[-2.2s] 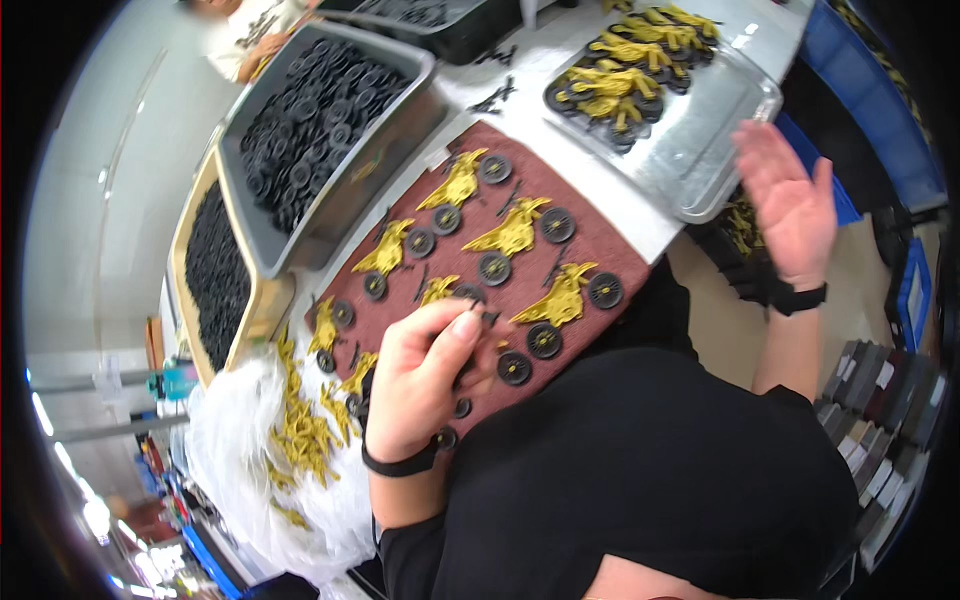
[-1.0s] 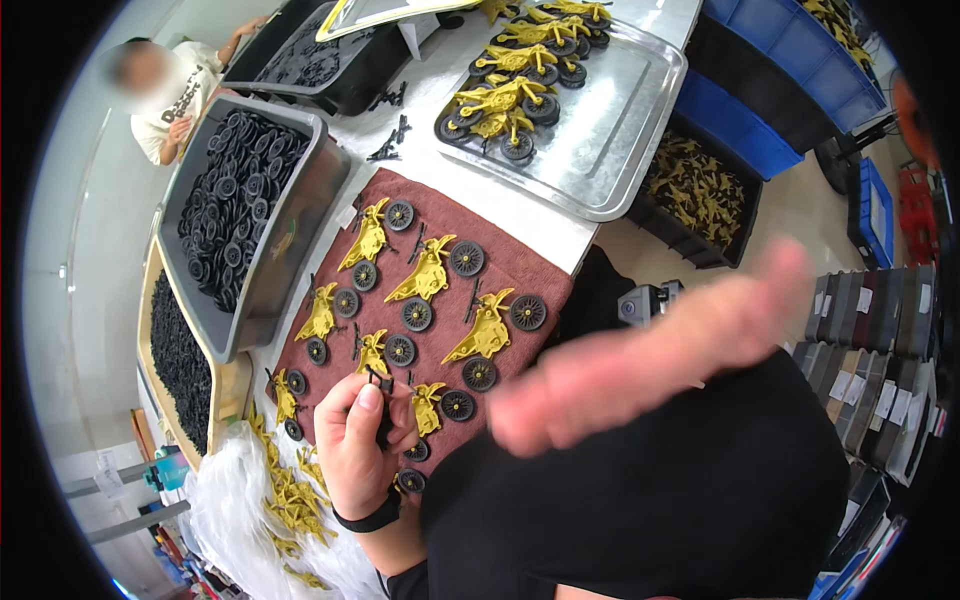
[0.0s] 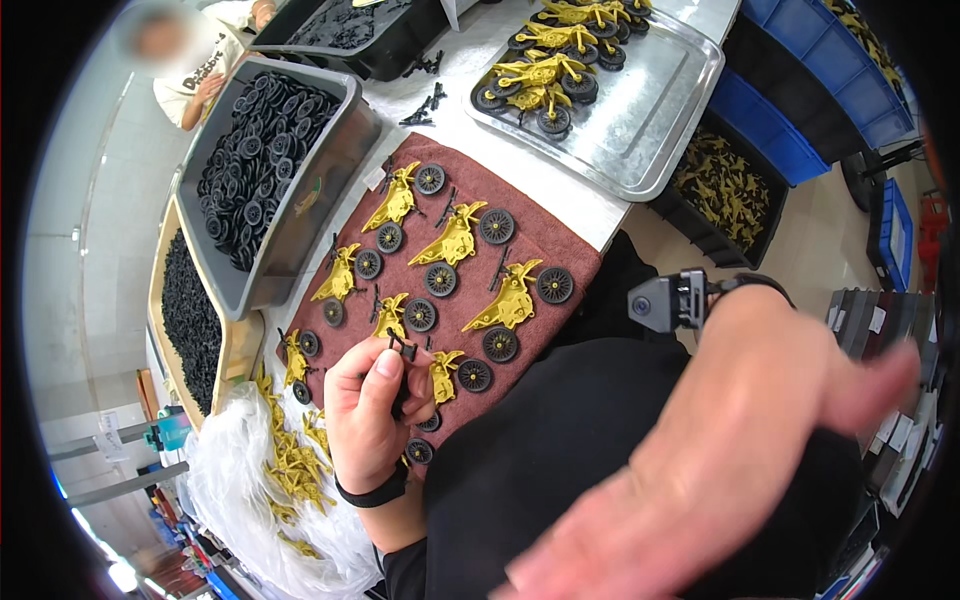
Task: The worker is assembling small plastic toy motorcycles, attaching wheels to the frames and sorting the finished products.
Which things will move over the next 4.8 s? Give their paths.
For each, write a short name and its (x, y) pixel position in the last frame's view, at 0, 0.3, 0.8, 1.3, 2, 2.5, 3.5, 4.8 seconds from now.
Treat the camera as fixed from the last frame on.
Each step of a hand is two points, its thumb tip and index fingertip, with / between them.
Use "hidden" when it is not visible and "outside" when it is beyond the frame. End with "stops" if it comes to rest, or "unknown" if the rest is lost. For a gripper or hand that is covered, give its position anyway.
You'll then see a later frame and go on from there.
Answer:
bunch of small black plastic parts: (402, 369) (404, 372) (400, 374) (409, 368) (407, 364) (414, 364) (419, 354) (410, 360)
left hand: (385, 352)/(419, 356) (389, 350)/(420, 357) (382, 351)/(411, 358) (396, 360)/(425, 364) (392, 369)/(423, 369) (400, 369)/(431, 372) (407, 360)/(441, 369) (395, 364)/(426, 367)
right hand: (906, 360)/outside (667, 110)/(513, 164) (693, 133)/(532, 212) (543, 203)/(543, 183) (501, 176)/(511, 170) (500, 168)/(515, 165) (507, 160)/(516, 152) (498, 104)/(489, 108)

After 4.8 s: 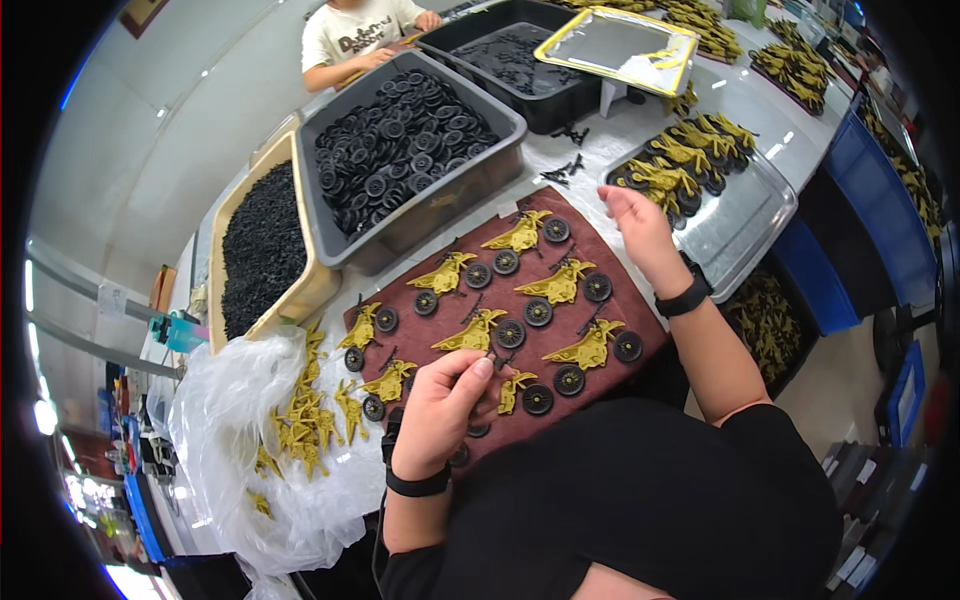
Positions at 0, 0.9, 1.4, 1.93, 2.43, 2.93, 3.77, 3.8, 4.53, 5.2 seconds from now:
bunch of small black plastic parts: (497, 361) (503, 356) (512, 349) hidden hidden hidden hidden hidden hidden (477, 324)
left hand: (485, 360)/(506, 372) (492, 352)/(513, 364) (503, 346)/(524, 360) (559, 345)/(563, 361) (503, 279)/(500, 279) (541, 280)/(534, 275) (545, 277)/(539, 270) (545, 277)/(540, 270) (552, 273)/(543, 269) (454, 260)/(502, 303)
right hand: (611, 193)/(599, 194) (638, 249)/(632, 255) (636, 298)/(639, 289) (570, 343)/(554, 325) (597, 284)/(592, 284) (598, 274)/(587, 268) (580, 290)/(586, 289) (582, 290)/(586, 288) (586, 283)/(593, 283) (493, 312)/(477, 286)

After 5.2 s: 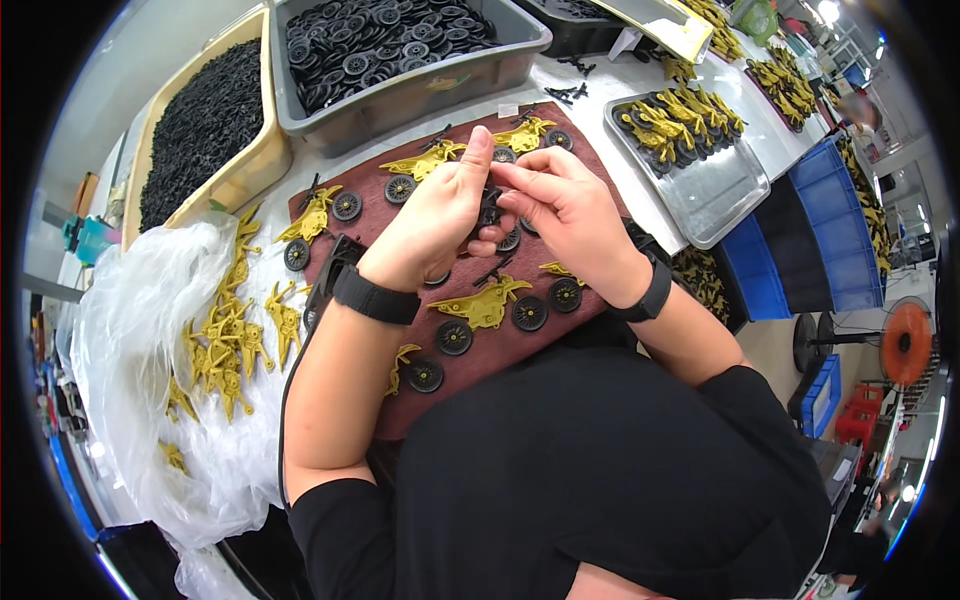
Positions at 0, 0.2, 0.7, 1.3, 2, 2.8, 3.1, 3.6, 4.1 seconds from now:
bunch of small black plastic parts: (489, 210) (470, 219) (452, 230) (419, 199) hidden hidden hidden hidden hidden
left hand: (484, 127)/(518, 193) (459, 140)/(499, 200) (466, 172)/(477, 203) (420, 180)/(437, 177) (445, 224)/(438, 221) (449, 219)/(437, 220) (455, 217)/(443, 215) (459, 216)/(448, 213) (458, 214)/(447, 205)
right hand: (507, 201)/(495, 168) (486, 209)/(490, 190) (481, 190)/(474, 172) (485, 193)/(478, 187) (491, 243)/(503, 245) (492, 246)/(504, 244) (495, 248)/(509, 243) (498, 238)/(513, 241) (491, 240)/(508, 238)

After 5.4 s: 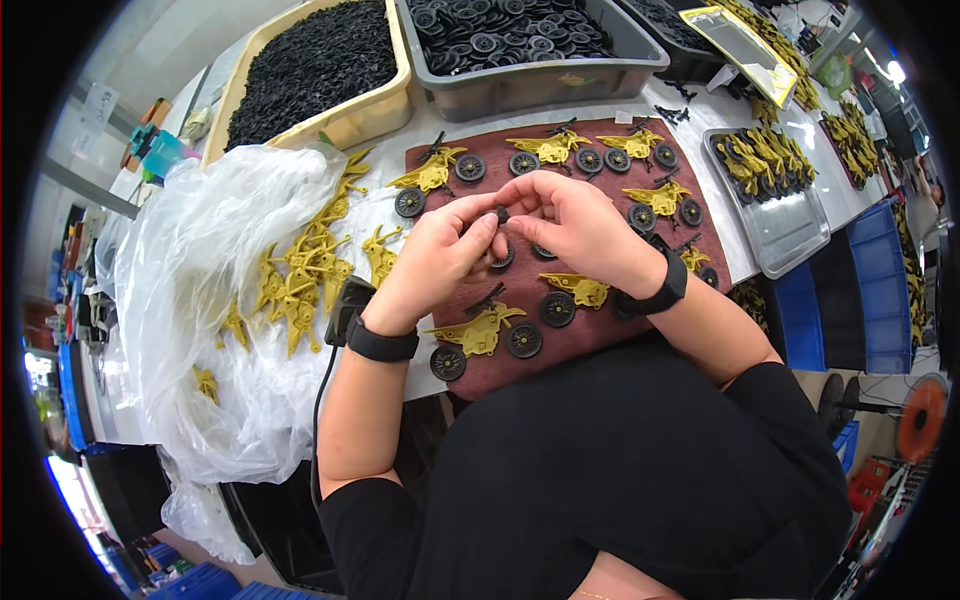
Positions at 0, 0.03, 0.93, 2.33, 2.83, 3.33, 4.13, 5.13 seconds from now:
small black plastic peg: hidden hidden hidden hidden hidden hidden (508, 305) (491, 343)
left hand: (495, 222)/(512, 204) (493, 222)/(511, 205) (448, 231)/(440, 228) (455, 218)/(451, 217) (448, 221)/(452, 219) (455, 197)/(453, 206) (467, 303)/(463, 299) (475, 303)/(461, 301)
right hand: (512, 223)/(503, 199) (512, 223)/(501, 198) (476, 258)/(489, 260) (486, 255)/(498, 250) (490, 247)/(505, 244) (473, 230)/(474, 217) (512, 316)/(513, 306) (510, 350)/(510, 345)

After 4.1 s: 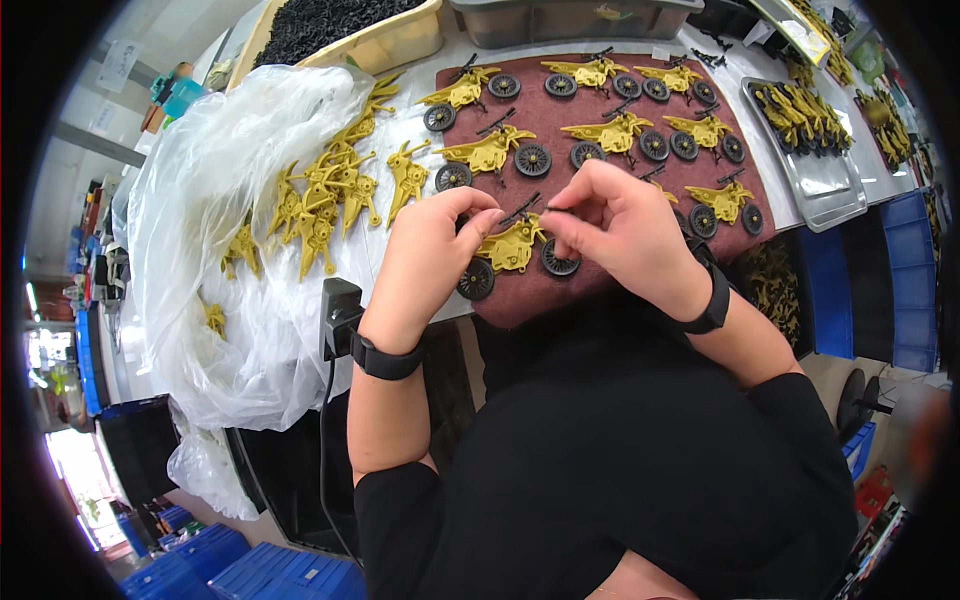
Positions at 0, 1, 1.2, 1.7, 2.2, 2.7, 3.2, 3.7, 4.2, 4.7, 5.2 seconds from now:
bunch of small black plastic parts: hidden hidden hidden hidden hidden (502, 237) (576, 232) hidden hidden hidden hidden
small black plastic peg: (546, 210) (525, 261) (525, 264) (530, 262) (535, 260) hidden hidden hidden hidden hidden hidden
small black plastic peg: hidden hidden hidden hidden hidden hidden (626, 204) (648, 246) (646, 236) (644, 227) hidden
left hand: (500, 212)/(495, 210) (508, 221)/(493, 219) (509, 221)/(495, 219) (511, 219)/(498, 221) (512, 220)/(499, 222) (541, 244)/(511, 192) (610, 240)/(603, 189) (609, 190)/(594, 185) (609, 194)/(592, 190) (612, 191)/(597, 190) (614, 191)/(601, 192)
right hand: (551, 221)/(551, 212) (546, 269)/(546, 265) (548, 268)/(546, 262) (540, 262)/(557, 264) (541, 267)/(557, 269) (560, 241)/(558, 223) (635, 216)/(638, 202) (654, 254)/(658, 239) (673, 234)/(670, 221) (656, 231)/(662, 235) (657, 232)/(657, 232)

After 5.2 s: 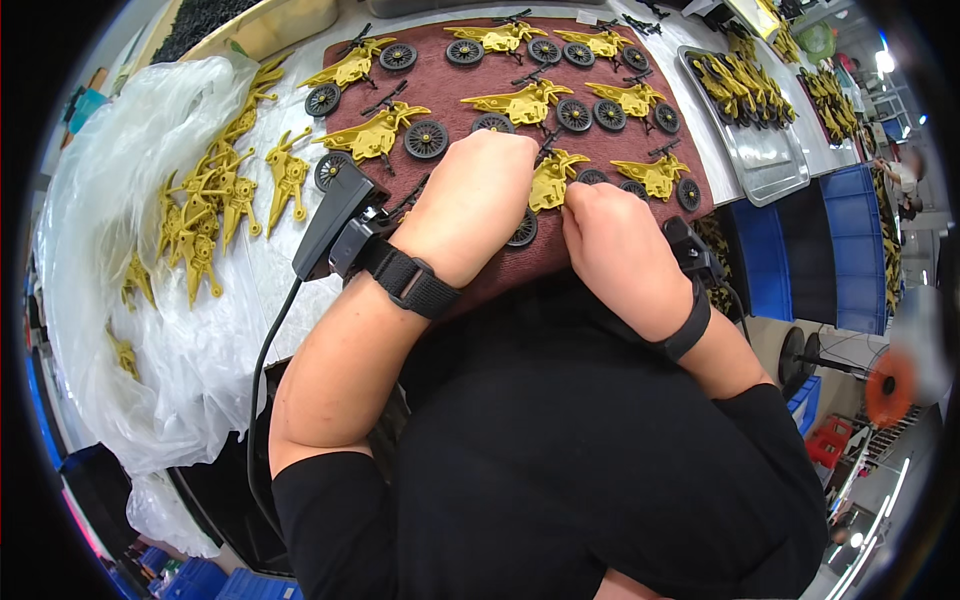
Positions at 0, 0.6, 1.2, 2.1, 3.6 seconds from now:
bunch of small black plastic parts: hidden (557, 204) (601, 202) (620, 172) hidden
left hand: (526, 170)/(512, 172) (595, 128)/(585, 180) (627, 150)/(628, 198) (637, 125)/(647, 157) (630, 164)/(621, 163)
right hand: (579, 215)/(578, 215) (602, 210)/(596, 169) (619, 206)/(618, 190) (651, 172)/(649, 158) (667, 213)/(674, 212)

